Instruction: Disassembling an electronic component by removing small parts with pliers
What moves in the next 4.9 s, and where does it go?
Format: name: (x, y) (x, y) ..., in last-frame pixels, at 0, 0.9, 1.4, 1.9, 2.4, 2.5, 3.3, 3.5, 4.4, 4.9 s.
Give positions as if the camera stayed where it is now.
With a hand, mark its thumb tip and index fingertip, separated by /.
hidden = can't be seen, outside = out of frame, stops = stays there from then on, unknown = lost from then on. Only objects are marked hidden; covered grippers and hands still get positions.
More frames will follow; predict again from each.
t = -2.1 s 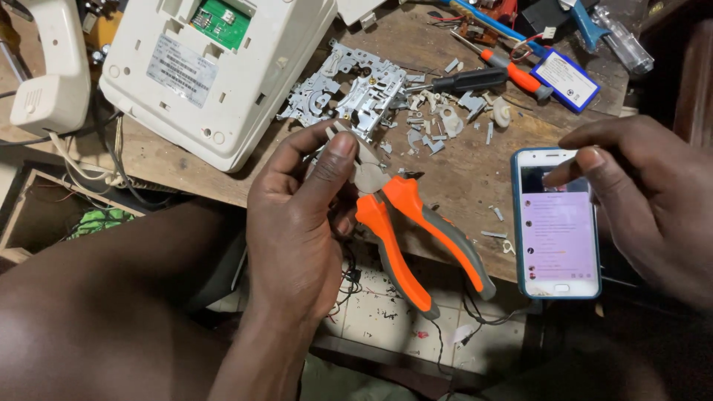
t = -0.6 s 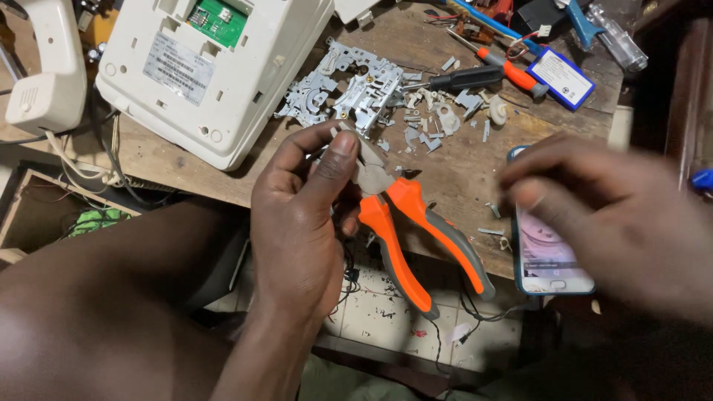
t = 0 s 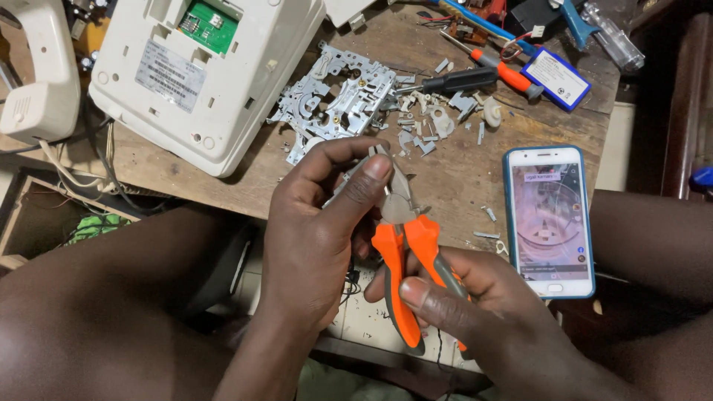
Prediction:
orange-handled pliers: (408, 241) (397, 258) (405, 248) (420, 261) (415, 254) (415, 254) (410, 268) (403, 272) (404, 281) (414, 285)
thin perforated metal bracket: (343, 182) (347, 168) (350, 160) (346, 159) (342, 158) (340, 161) (332, 187) (330, 195) (337, 201) (343, 201)
left hand: (381, 162)/(384, 153) (357, 156)/(371, 149) (354, 170)/(378, 144) (338, 145)/(366, 161) (318, 139)/(362, 151) (317, 139)/(360, 152) (329, 152)/(308, 214) (312, 169)/(350, 184) (320, 165)/(309, 228) (326, 166)/(318, 225)
right hand: (407, 283)/(377, 298) (404, 309)/(356, 317) (413, 297)/(360, 305) (435, 302)/(404, 343) (431, 301)/(387, 330) (432, 299)/(392, 331) (416, 320)/(401, 340) (414, 320)/(372, 320) (417, 321)/(427, 347) (426, 312)/(423, 367)

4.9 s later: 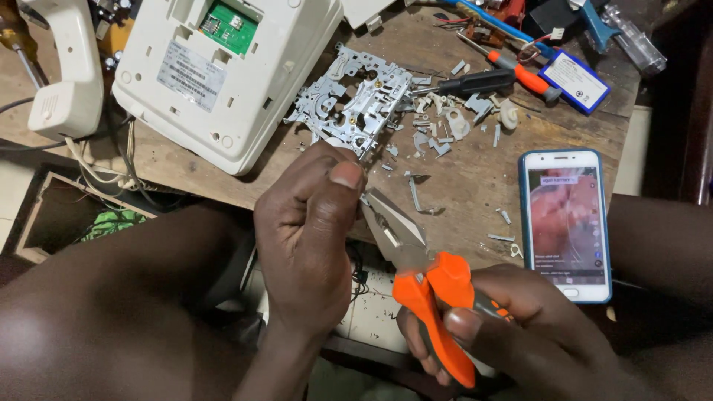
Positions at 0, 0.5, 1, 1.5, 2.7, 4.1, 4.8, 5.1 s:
orange-handled pliers: (432, 285) (435, 311) (420, 318) (403, 346) (414, 286) (407, 302) (410, 292) (411, 288)
thin perforated metal bracket: (363, 200) (361, 219) (349, 194) (336, 222) (345, 226) (291, 210) (325, 209) (339, 209)
left hand: (347, 166)/(337, 224) (345, 182)/(343, 232) (315, 150)/(381, 126) (297, 154)/(374, 208) (322, 205)/(370, 226) (236, 220)/(333, 225) (277, 238)/(359, 271) (284, 240)/(357, 279)
right hand: (446, 312)/(439, 367) (475, 333)/(420, 360) (419, 359)/(426, 365) (398, 375)/(462, 389) (410, 316)/(452, 345) (430, 343)/(393, 353) (423, 321)/(418, 370) (421, 309)/(403, 358)

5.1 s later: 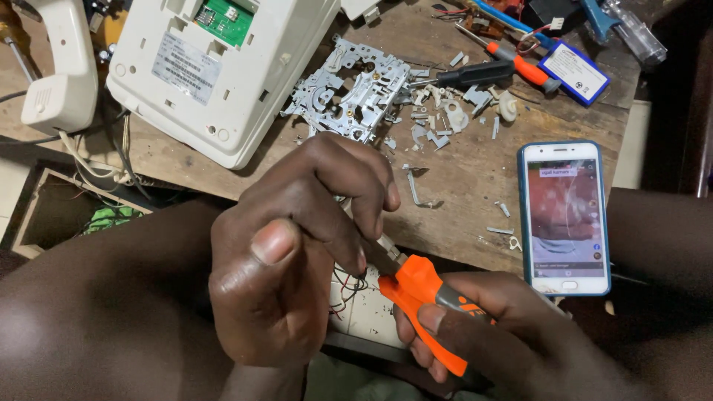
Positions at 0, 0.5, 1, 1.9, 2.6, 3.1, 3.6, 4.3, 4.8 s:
orange-handled pliers: (412, 283) (444, 244) (449, 228) (452, 228) (463, 218) (449, 232) (461, 229) (464, 234) (452, 239)
thin perforated metal bracket: (340, 203) (363, 173) (359, 152) (376, 168) (378, 169) (314, 120) (356, 134) (361, 150) (360, 165)
left hand: (285, 231)/(359, 272) (342, 217)/(370, 205) (374, 152)/(380, 130) (381, 164)/(399, 139) (379, 170)/(401, 145) (293, 127)/(294, 116) (349, 145)/(323, 142) (381, 151)/(384, 124) (383, 156)/(398, 127)
right hand: (423, 304)/(404, 354) (452, 271)/(439, 312) (453, 259)/(414, 254) (454, 266)/(423, 268) (456, 256)/(446, 225) (472, 277)/(402, 264) (499, 263)/(417, 287) (504, 269)/(420, 305) (478, 268)/(423, 299)

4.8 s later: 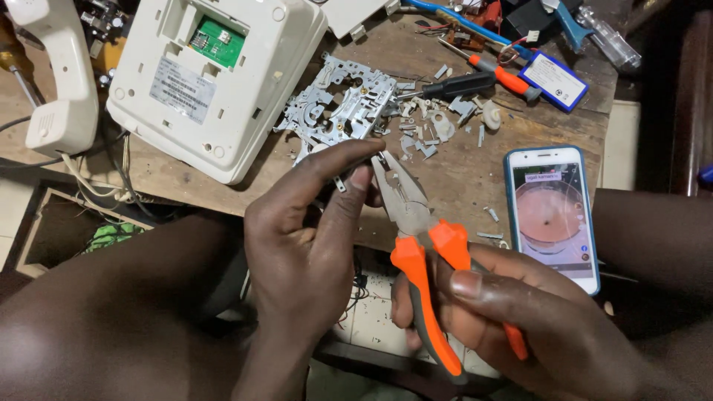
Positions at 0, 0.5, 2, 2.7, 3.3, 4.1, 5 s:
orange-handled pliers: (430, 247) (438, 275) (441, 270) (448, 255) (465, 244) (449, 285) (435, 286)
thin perforated metal bracket: (340, 180) (365, 198) (334, 159) (381, 161) (367, 152) (393, 189) (348, 204)
left hand: (361, 172)/(375, 143) (386, 187)/(409, 169) (346, 158)/(361, 136) (374, 178)/(400, 127) (370, 172)/(378, 120) (370, 178)/(404, 174) (396, 188)/(401, 197)
right hand: (453, 275)/(406, 306) (438, 306)/(384, 315) (430, 315)/(377, 304) (433, 310)/(387, 286) (456, 302)/(392, 262) (457, 337)/(392, 294) (432, 333)/(385, 336)

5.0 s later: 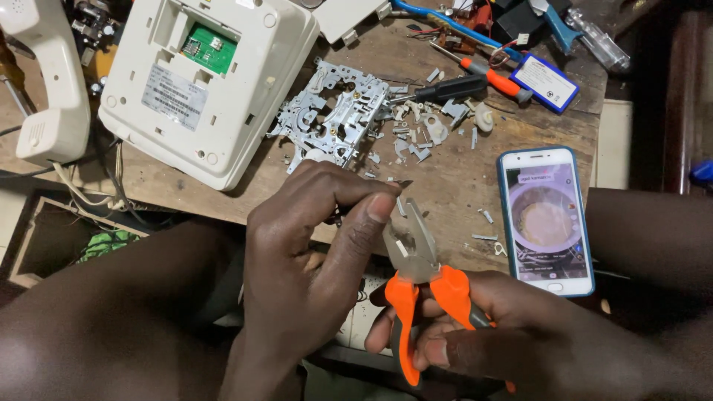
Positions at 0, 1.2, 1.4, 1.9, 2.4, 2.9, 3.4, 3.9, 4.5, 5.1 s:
orange-handled pliers: (427, 292) (428, 313) (400, 356) (379, 394) (428, 342) (450, 267) (449, 262) (449, 255) (455, 252) (448, 266)
thin perforated metal bracket: (338, 212) (370, 218) (293, 272) (270, 338) (308, 248) (298, 196) (363, 199) (354, 207) (344, 214) (335, 225)
left hand: (383, 196)/(389, 205) (322, 204)/(358, 244) (248, 233)/(288, 268) (314, 240)/(313, 308) (284, 156)/(332, 212) (339, 190)/(340, 184) (361, 207)/(378, 190) (378, 210)/(383, 201) (380, 217)/(376, 210) (371, 227)/(368, 233)
right hand: (424, 341)/(378, 343) (421, 350)/(413, 384) (511, 349)/(490, 378) (582, 358)/(559, 375) (439, 390)/outside (425, 304)/(396, 303) (426, 290)/(416, 247) (429, 278)/(425, 235) (434, 269)/(431, 223) (458, 294)/(435, 264)

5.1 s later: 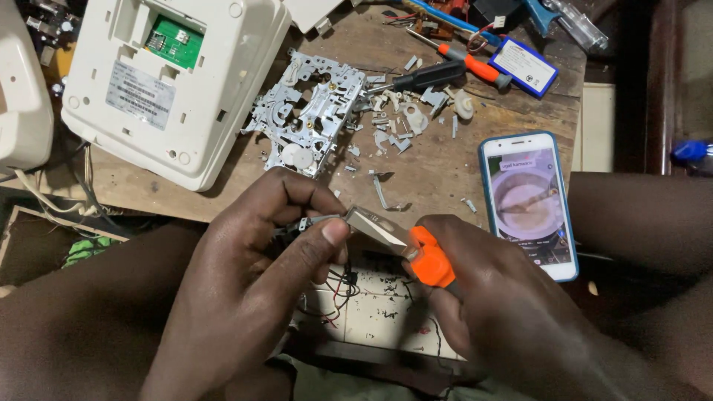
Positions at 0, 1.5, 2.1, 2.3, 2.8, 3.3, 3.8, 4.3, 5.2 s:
orange-handled pliers: (429, 258) (417, 280) (415, 304) (416, 307) (391, 349) (397, 345) (411, 314) (389, 312) (383, 291)
thin perforated metal bracket: (309, 223) (297, 203) (310, 216) (307, 223) (307, 230) (307, 236) (293, 202) (265, 210) (240, 207)
left hand: (341, 224)/(340, 229) (324, 198)/(338, 192) (329, 215)/(341, 215) (323, 220)/(339, 223) (311, 207)/(299, 255) (294, 182)/(305, 193) (310, 173)/(296, 182) (195, 137)/(293, 127) (198, 145)/(237, 130)
right hand: (440, 286)/(416, 257) (409, 312)/(384, 334) (408, 334)/(385, 380) (406, 337)/(430, 397) (388, 382)/(380, 394) (399, 391)/(378, 398) (380, 352)/(408, 382) (365, 327)/(364, 297) (368, 317)/(366, 266)

